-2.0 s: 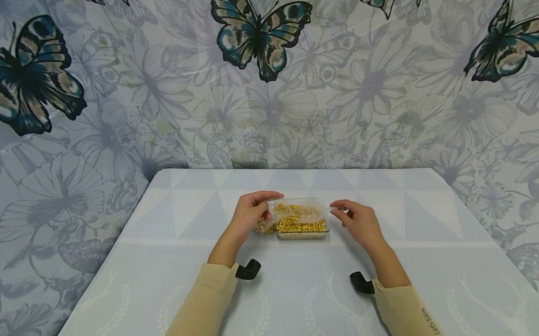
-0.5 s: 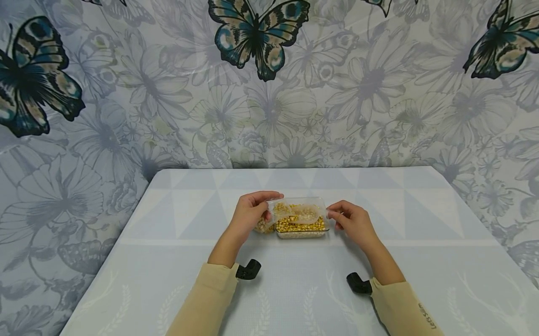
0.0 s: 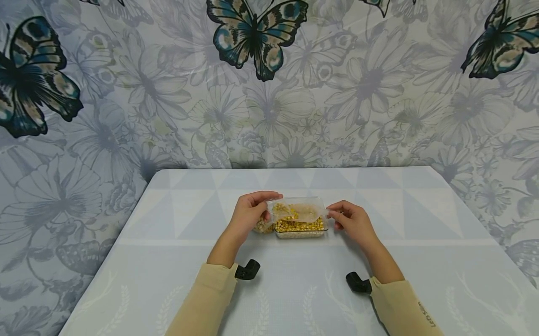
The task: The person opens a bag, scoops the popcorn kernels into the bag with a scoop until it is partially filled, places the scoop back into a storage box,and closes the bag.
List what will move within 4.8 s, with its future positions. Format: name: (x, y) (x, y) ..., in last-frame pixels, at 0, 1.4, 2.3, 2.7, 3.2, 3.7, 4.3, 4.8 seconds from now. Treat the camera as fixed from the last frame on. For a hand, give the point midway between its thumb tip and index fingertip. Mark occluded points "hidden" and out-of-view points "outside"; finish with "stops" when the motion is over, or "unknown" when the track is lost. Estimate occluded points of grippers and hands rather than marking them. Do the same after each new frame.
translucent plastic scoop: (300, 213) (305, 202) (303, 201) (300, 204) (300, 204) (302, 204) (305, 203) (310, 201)
right hand: (330, 212) (337, 203) (337, 199) (334, 200) (334, 200) (336, 197) (339, 195) (343, 193)

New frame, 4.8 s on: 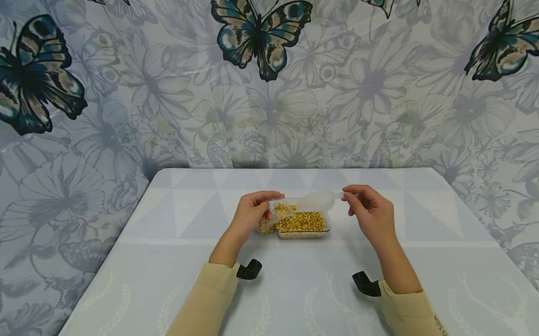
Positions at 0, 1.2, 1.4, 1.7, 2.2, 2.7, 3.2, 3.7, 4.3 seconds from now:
translucent plastic scoop: (312, 202) (303, 212) (301, 212) (301, 212) (301, 212) (304, 213) (321, 211) (338, 208) (345, 208)
clear storage box of popcorn kernels: (302, 223) (302, 223) (302, 223) (302, 224) (302, 224) (304, 224) (316, 220) (334, 216) (340, 214)
right hand: (346, 193) (332, 208) (329, 210) (323, 210) (323, 211) (324, 210) (338, 206) (356, 202) (364, 202)

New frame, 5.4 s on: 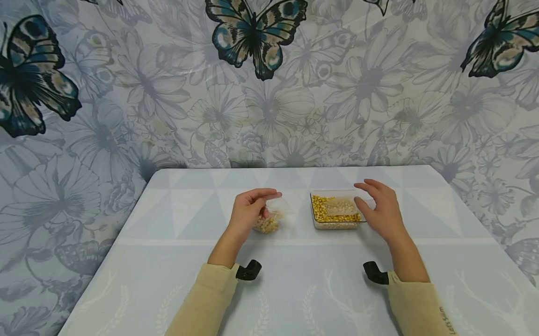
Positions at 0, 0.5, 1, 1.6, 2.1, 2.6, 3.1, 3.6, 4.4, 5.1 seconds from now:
small clear zip bag: (271, 218) (284, 225) (293, 230) (293, 231) (297, 230) (299, 231) (299, 231) (299, 233) stops
left hand: (271, 196) (284, 196) (295, 202) (294, 217) (288, 216) (286, 215) (287, 218) (286, 220) (295, 221) (298, 222)
right hand: (357, 193) (327, 205) (314, 226) (315, 225) (320, 217) (320, 216) (322, 217) (322, 219) (313, 222) (314, 222)

